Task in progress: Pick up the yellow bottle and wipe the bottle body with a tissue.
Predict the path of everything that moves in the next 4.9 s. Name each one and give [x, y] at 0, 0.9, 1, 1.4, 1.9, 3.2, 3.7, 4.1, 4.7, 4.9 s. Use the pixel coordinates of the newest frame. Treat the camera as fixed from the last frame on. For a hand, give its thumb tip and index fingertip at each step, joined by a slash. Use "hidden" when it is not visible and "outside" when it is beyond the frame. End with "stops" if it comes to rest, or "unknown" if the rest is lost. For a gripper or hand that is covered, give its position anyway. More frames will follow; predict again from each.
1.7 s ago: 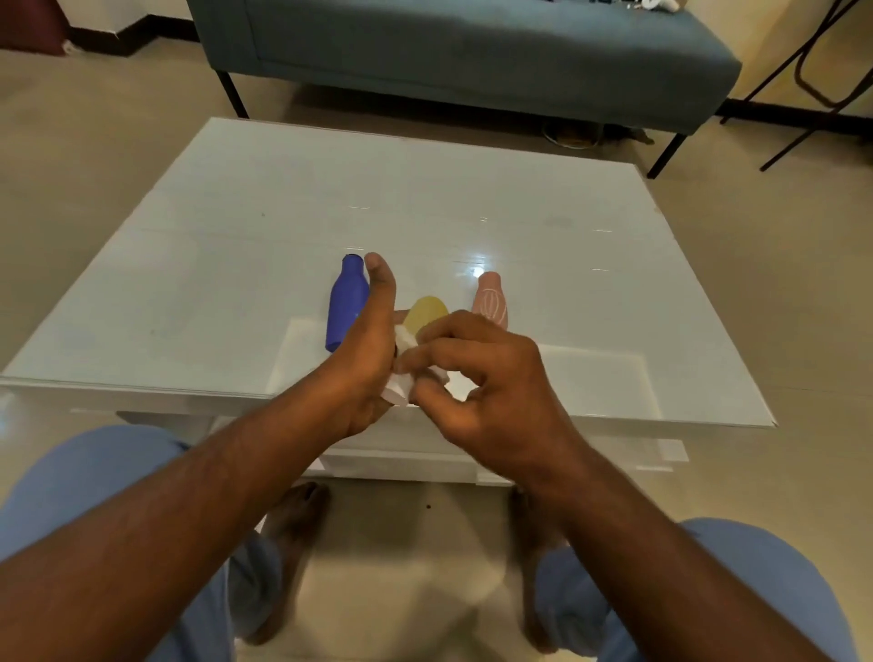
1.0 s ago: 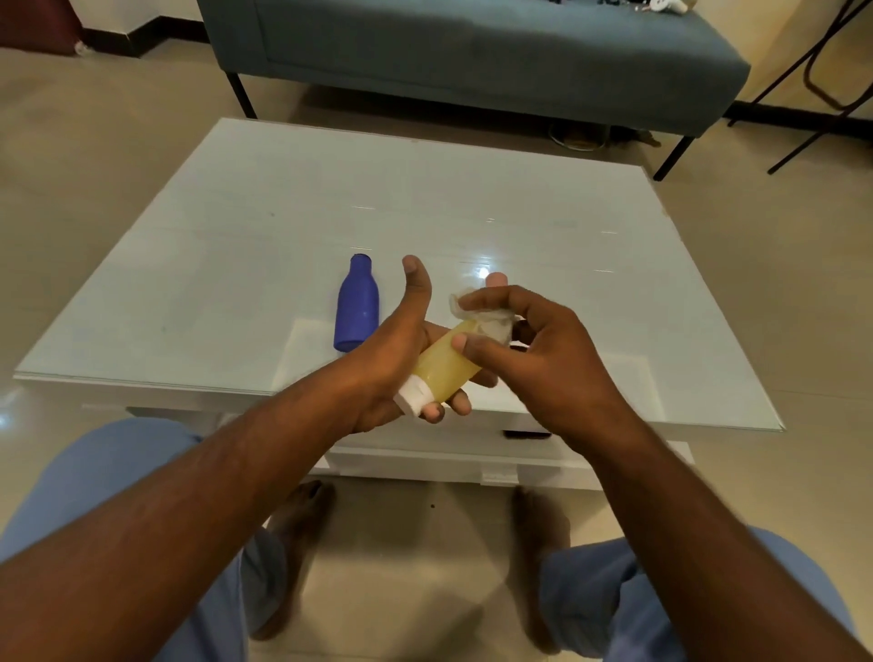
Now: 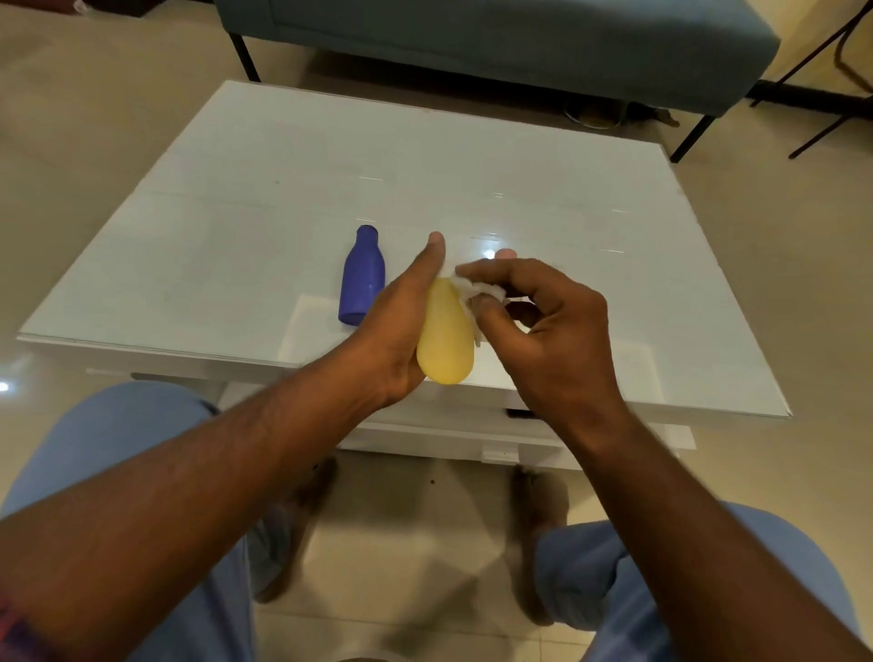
yellow bottle with white cap: [445, 328] [442, 320] [442, 320] [447, 321] [450, 322] [407, 295] [406, 289] [418, 301] [439, 333] [430, 312]
crumpled white tissue: [476, 295] [478, 305] [478, 317] [505, 290] [506, 283] [431, 339] [413, 363] [408, 365] [468, 294] [433, 343]
left hand: [447, 253]/[478, 291] [440, 241]/[440, 258] [440, 238]/[439, 257] [443, 233]/[442, 254] [442, 227]/[423, 241] [408, 205]/[433, 242] [417, 201]/[443, 245] [434, 219]/[452, 264] [482, 249]/[496, 280] [457, 244]/[493, 271]
right hand: [485, 296]/[472, 267] [505, 275]/[484, 262] [491, 290]/[481, 267] [523, 271]/[506, 262] [507, 280]/[503, 248] [431, 342]/[429, 329] [417, 361]/[414, 347] [415, 359]/[407, 347] [483, 296]/[482, 285] [443, 339]/[438, 328]

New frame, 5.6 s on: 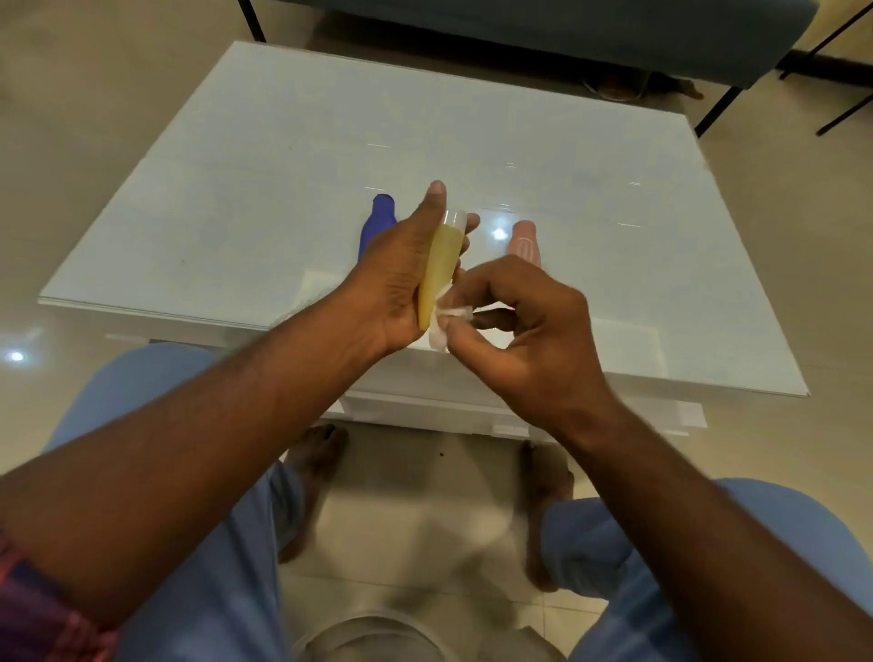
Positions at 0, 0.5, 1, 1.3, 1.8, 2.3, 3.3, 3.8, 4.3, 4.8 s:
yellow bottle with white cap: [441, 268] [447, 289] [455, 302] [449, 280] [457, 263] [457, 263] [446, 266] [468, 284] [445, 273] [445, 260]
crumpled white tissue: [449, 321] [465, 285] [474, 285] [459, 328] [460, 327] [466, 334] [482, 281] [504, 263] [477, 275] [507, 259]
left hand: [458, 192]/[433, 215] [489, 214]/[413, 207] [493, 219]/[515, 220] [461, 199]/[477, 229] [445, 199]/[480, 217] [445, 192]/[477, 212] [425, 176]/[484, 206] [458, 195]/[507, 226] [417, 189]/[471, 213] [444, 169]/[485, 197]
right hand: [453, 312]/[458, 300] [483, 297]/[480, 299] [497, 291]/[489, 280] [467, 329]/[459, 316] [465, 327]/[464, 316] [462, 338]/[462, 327] [492, 291]/[489, 280] [516, 276]/[507, 262] [490, 288]/[482, 280] [525, 253]/[519, 240]

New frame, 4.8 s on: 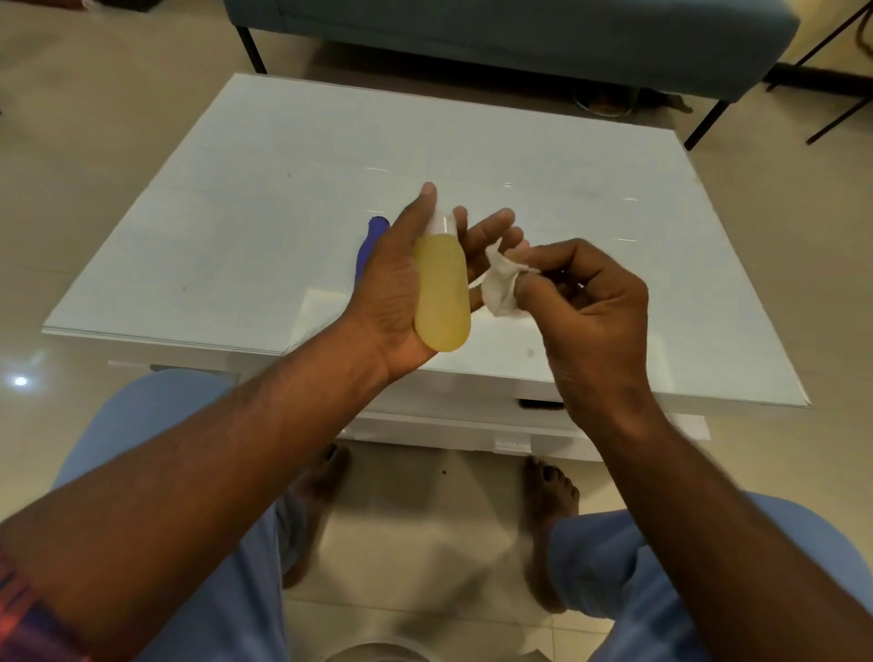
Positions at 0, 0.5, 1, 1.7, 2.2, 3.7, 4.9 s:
yellow bottle with white cap: [441, 284] [429, 286] [465, 328] [441, 309] [443, 315] [461, 293] [448, 295]
crumpled white tissue: [501, 283] [437, 356] [482, 287] [446, 335] [463, 323] [507, 282] [510, 280]
left hand: [437, 197]/[478, 223] [417, 193]/[444, 223] [476, 218]/[494, 255] [435, 225]/[460, 254] [450, 232]/[469, 266] [457, 210]/[458, 233] [468, 235]/[461, 239]
right hand: [518, 276]/[512, 265] [437, 364]/[445, 354] [495, 296]/[493, 288] [455, 345]/[458, 342] [476, 329]/[474, 327] [482, 294]/[493, 276] [525, 284]/[513, 267]

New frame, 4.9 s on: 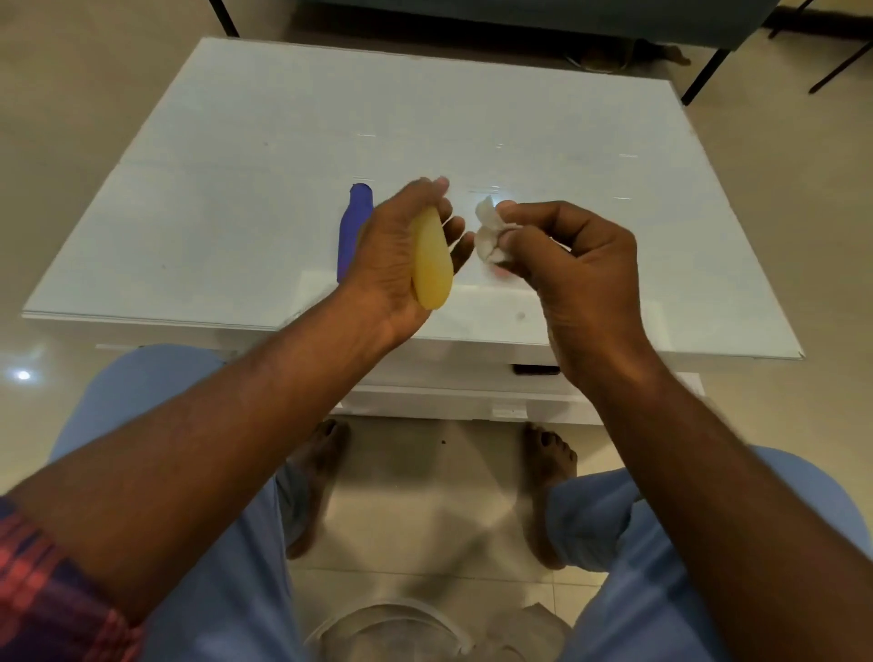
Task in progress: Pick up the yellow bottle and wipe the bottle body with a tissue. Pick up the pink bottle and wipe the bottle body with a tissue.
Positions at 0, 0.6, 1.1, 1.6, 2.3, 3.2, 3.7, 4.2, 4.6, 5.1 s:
yellow bottle with white cap: [431, 255] [412, 264] [399, 233] [446, 246] [459, 259] [446, 237] [445, 245] stops
pink bottle with leaf pattern: [502, 268] [502, 268] [502, 268] [502, 268] [502, 268] [502, 268] [502, 268] [499, 218] [503, 216] [430, 224]
crumpled white tissue: [492, 235] [432, 268] [452, 279] [490, 299] [542, 253] [563, 236] [581, 253] [551, 259] [524, 265] [487, 273]
left hand: [448, 190]/[443, 196] [424, 194]/[433, 217] [404, 135]/[411, 168] [426, 154]/[432, 201] [449, 273]/[433, 241] [431, 287]/[455, 230] [439, 249]/[428, 180] [435, 264]/[422, 234] [434, 259]/[416, 218] [482, 306]/[451, 172]
right hand: [508, 238]/[495, 220] [450, 278]/[436, 259] [462, 261]/[447, 262] [459, 258]/[462, 259] [530, 242]/[532, 224] [555, 221]/[557, 204] [573, 244]/[565, 247] [491, 243]/[538, 255] [496, 246]/[537, 250] [429, 284]/[466, 268]

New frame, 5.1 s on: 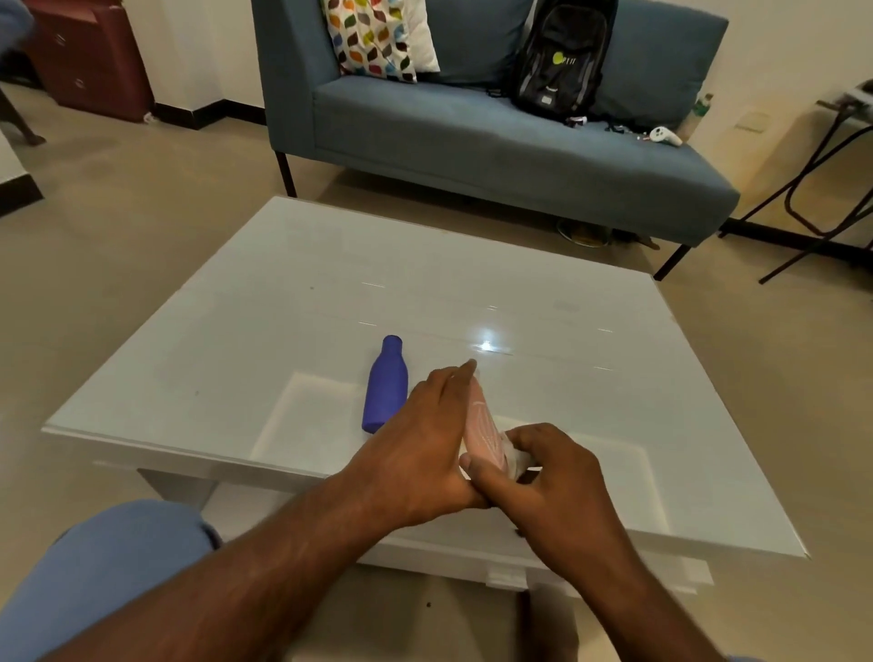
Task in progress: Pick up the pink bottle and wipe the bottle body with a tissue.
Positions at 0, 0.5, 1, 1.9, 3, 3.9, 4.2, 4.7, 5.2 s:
pink bottle with leaf pattern: [482, 426] [509, 442] [525, 462] [547, 465] [525, 458] [528, 444] [530, 429] [530, 434] [527, 470]
crumpled white tissue: [514, 455] [534, 403] [520, 433] [568, 426] [515, 500] [566, 466] [595, 484] [573, 459] [542, 454]
left hand: [511, 491]/[489, 361] [535, 506]/[515, 375] [551, 519]/[522, 382] [563, 546]/[538, 378] [535, 558]/[535, 386] [545, 516]/[516, 362] [546, 500]/[512, 355] [553, 492]/[517, 364] [553, 538]/[543, 380]
right hand: [460, 460]/[492, 444] [538, 410]/[541, 380] [531, 433]/[521, 423] [573, 423]/[570, 412] [518, 501]/[507, 491] [579, 453]/[564, 445] [599, 469]/[595, 460] [582, 442]/[567, 437] [549, 438]/[536, 433]

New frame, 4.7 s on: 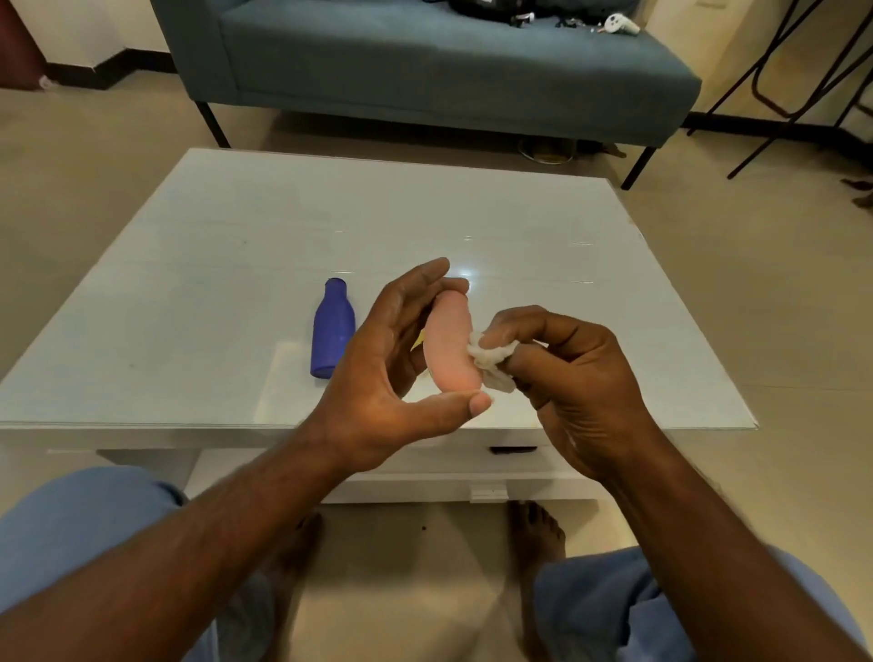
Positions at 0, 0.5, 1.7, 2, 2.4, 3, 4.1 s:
pink bottle with leaf pattern: [450, 344] [457, 380] [442, 365] [448, 360] [455, 352] [470, 392] [467, 354]
crumpled white tissue: [492, 360] [476, 365] [457, 406] [526, 343] [496, 381] [474, 351] [507, 335]
left hand: [481, 397]/[438, 277] [493, 442]/[470, 291] [472, 427]/[437, 302] [478, 419]/[447, 289] [485, 413]/[446, 279] [496, 449]/[474, 322] [496, 421]/[456, 284]
right hand: [501, 343]/[484, 339] [478, 347]/[470, 346] [476, 400]/[461, 391] [526, 325]/[523, 325] [488, 353]/[472, 358] [490, 353]/[475, 337] [516, 339]/[499, 319]

